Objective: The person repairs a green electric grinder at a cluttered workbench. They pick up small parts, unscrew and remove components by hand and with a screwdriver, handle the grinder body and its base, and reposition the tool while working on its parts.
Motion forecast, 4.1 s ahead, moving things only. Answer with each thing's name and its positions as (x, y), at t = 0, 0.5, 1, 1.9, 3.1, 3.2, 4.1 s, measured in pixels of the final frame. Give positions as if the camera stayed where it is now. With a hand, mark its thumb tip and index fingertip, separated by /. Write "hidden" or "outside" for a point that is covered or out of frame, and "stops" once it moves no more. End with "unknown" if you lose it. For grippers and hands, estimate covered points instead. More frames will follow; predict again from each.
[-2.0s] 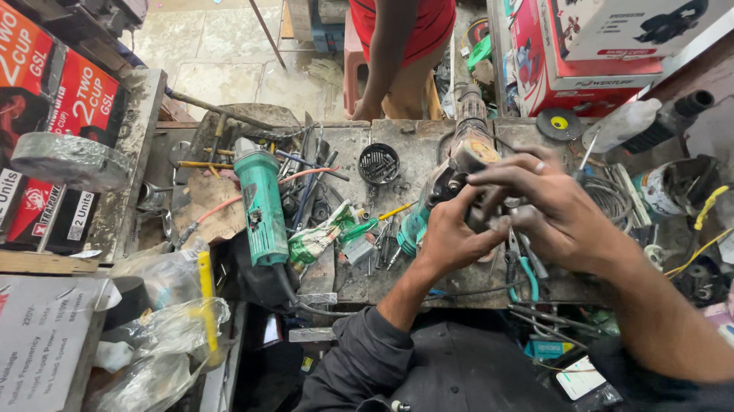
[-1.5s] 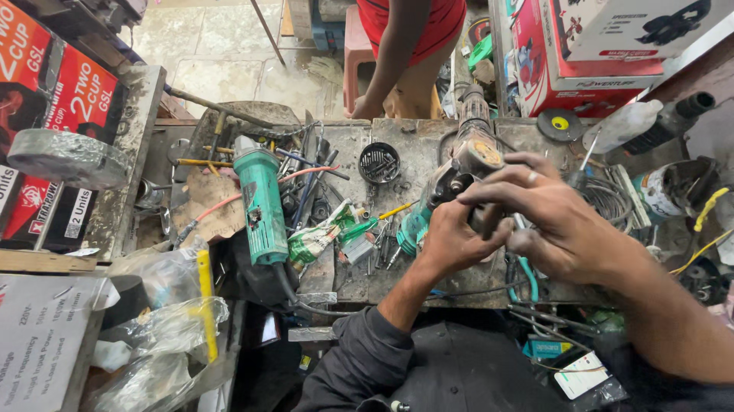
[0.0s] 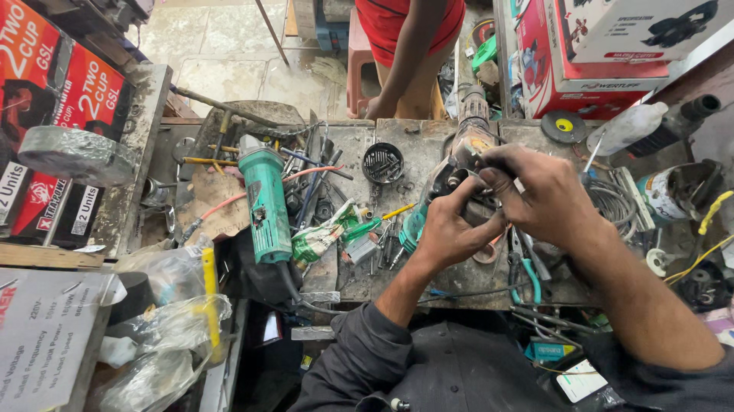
green motor housing with grey handle: (436, 209) (438, 205) (438, 204) (438, 209) (443, 195) (442, 195) (433, 214)
metal gearbox base with chuck and side handle: (474, 137) (476, 138) (473, 138) (476, 142) (459, 137) (458, 137) (451, 153)
long steel bolt: hidden hidden (500, 162) (497, 187) (458, 253) (399, 263) (399, 263)
left hand: (506, 218)/(495, 194) (505, 218)/(496, 194) (501, 212)/(489, 191) (500, 216)/(489, 193) (479, 204)/(466, 182) (477, 204)/(464, 183) (484, 224)/(468, 206)
right hand: (487, 177)/(488, 159) (489, 178)/(494, 162) (498, 165)/(508, 158) (509, 189)/(516, 183) (463, 257)/(460, 245) (468, 244)/(467, 235) (447, 179)/(417, 177)

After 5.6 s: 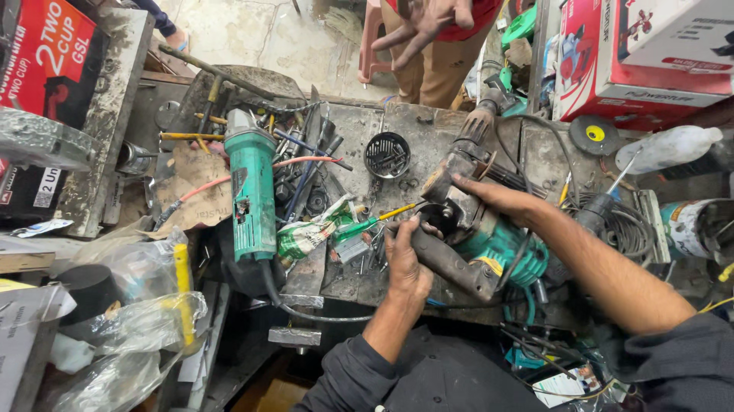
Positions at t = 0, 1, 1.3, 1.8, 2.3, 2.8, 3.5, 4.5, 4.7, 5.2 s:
green motor housing with grey handle: (495, 246) (515, 218) (517, 207) (486, 198) (436, 178) (468, 185) (470, 196) (458, 192) (447, 195) (397, 190)
metal gearbox base with chuck and side handle: (461, 166) (460, 169) (457, 170) (463, 154) (517, 132) (514, 166) (485, 177) (513, 161) (533, 174) (533, 174)
left hand: (415, 220)/(406, 221) (402, 219)/(420, 221) (421, 236)/(441, 231) (419, 247)/(442, 251) (451, 221)/(402, 161) (399, 216)/(392, 197) (400, 207)/(400, 191) (471, 229)/(450, 145) (463, 230)/(445, 159) (390, 211)/(377, 154)
right hand: (457, 177)/(444, 196) (543, 257)/(561, 192) (552, 240)/(542, 170) (506, 233)/(475, 156) (460, 203)/(422, 131) (483, 216)/(454, 144) (492, 218)/(455, 154) (475, 225)/(467, 151) (480, 231)/(486, 168) (456, 233)/(471, 185)

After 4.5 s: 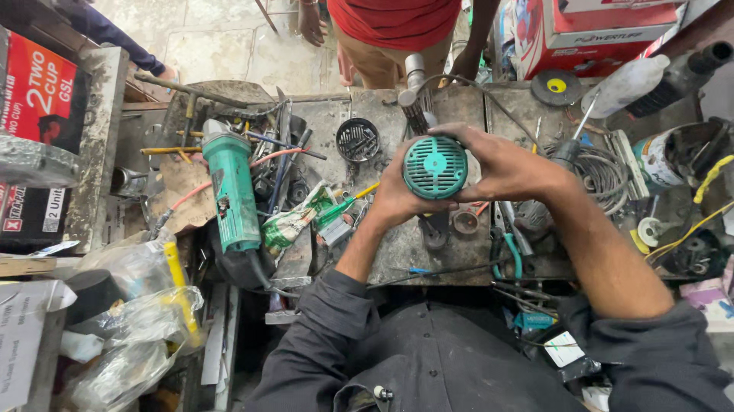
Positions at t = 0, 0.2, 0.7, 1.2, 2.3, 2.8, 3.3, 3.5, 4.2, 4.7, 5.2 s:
green motor housing with grey handle: (435, 172) (425, 177) (374, 179) hidden (365, 191) stops
metal gearbox base with chuck and side handle: (421, 118) (440, 126) (440, 126) (430, 151) (442, 152) stops
left hand: (453, 205)/(421, 129) (446, 208)/(419, 142) (370, 199)/(352, 148) unknown
right hand: (455, 200)/(435, 130) (464, 206)/(460, 144) (446, 214)/(453, 165) (449, 205)/(459, 164) (410, 219)/(417, 210) (415, 223)/(420, 206) (417, 232)/(427, 213) (414, 228)/(424, 214) (413, 231)/(423, 213) (376, 257)/(434, 167) (373, 257)/(431, 172)

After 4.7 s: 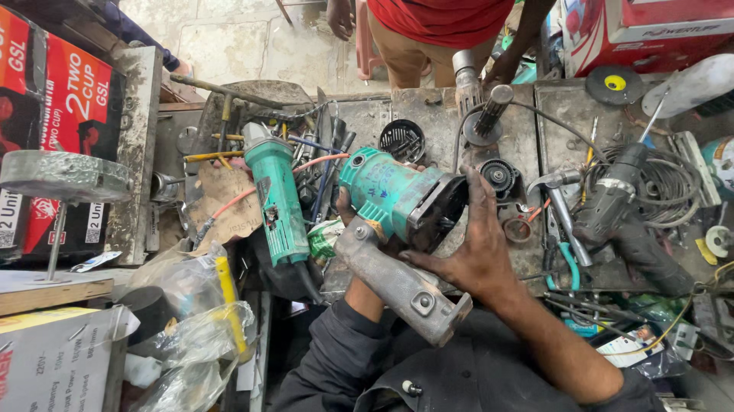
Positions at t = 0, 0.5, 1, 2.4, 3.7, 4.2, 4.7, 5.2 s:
right hand: (409, 261)/(474, 168) (406, 262)/(471, 174) (411, 263)/(470, 173) (450, 242)/(446, 225) (495, 190)/(510, 166) (504, 191)/(515, 156) (497, 187)/(502, 165) (498, 185)/(500, 166)

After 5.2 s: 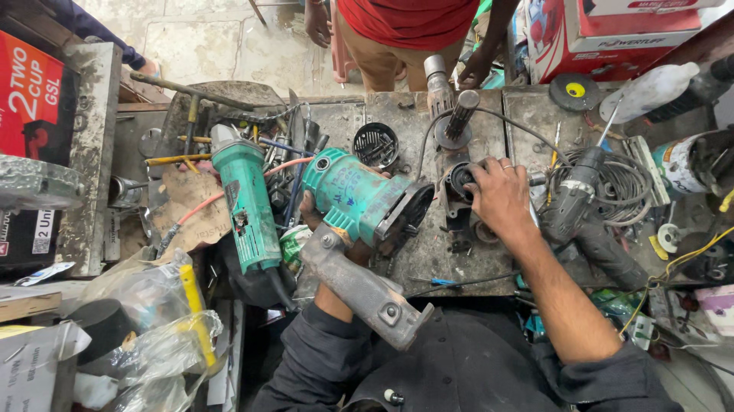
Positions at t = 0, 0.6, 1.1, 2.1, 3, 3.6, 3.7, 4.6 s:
right hand: (470, 187)/(471, 169) (448, 203)/(459, 184) (422, 220)/(431, 217) (410, 222)/(425, 216) (415, 230)/(430, 209) (421, 231)/(425, 215) (420, 229)/(425, 215) (518, 218)/(528, 214)

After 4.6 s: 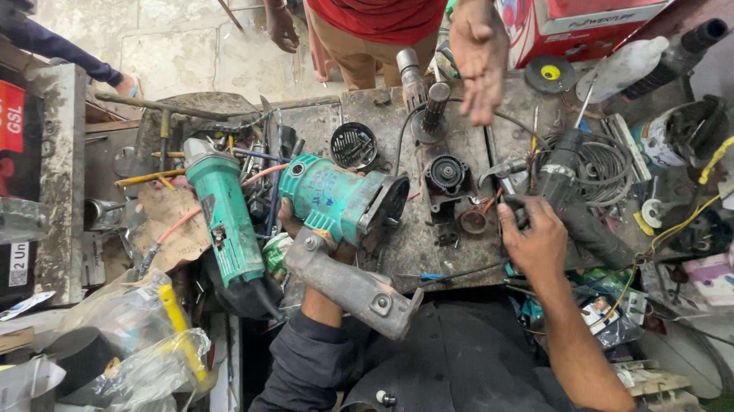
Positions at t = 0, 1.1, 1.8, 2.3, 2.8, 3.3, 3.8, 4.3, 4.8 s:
green motor housing with grey handle: hidden hidden hidden hidden hidden hidden (364, 166) (382, 167) (393, 173)
metal gearbox base with chuck and side handle: (436, 152) (429, 149) (413, 152) (409, 140) stops
right hand: (503, 205)/(513, 200) (417, 213)/(481, 158) (401, 214)/(453, 165) (432, 187)/(457, 141) (466, 150)/(493, 119) (453, 191)/(471, 158) (446, 194)/(456, 166) (421, 205)/(429, 177) (423, 206)/(430, 178)

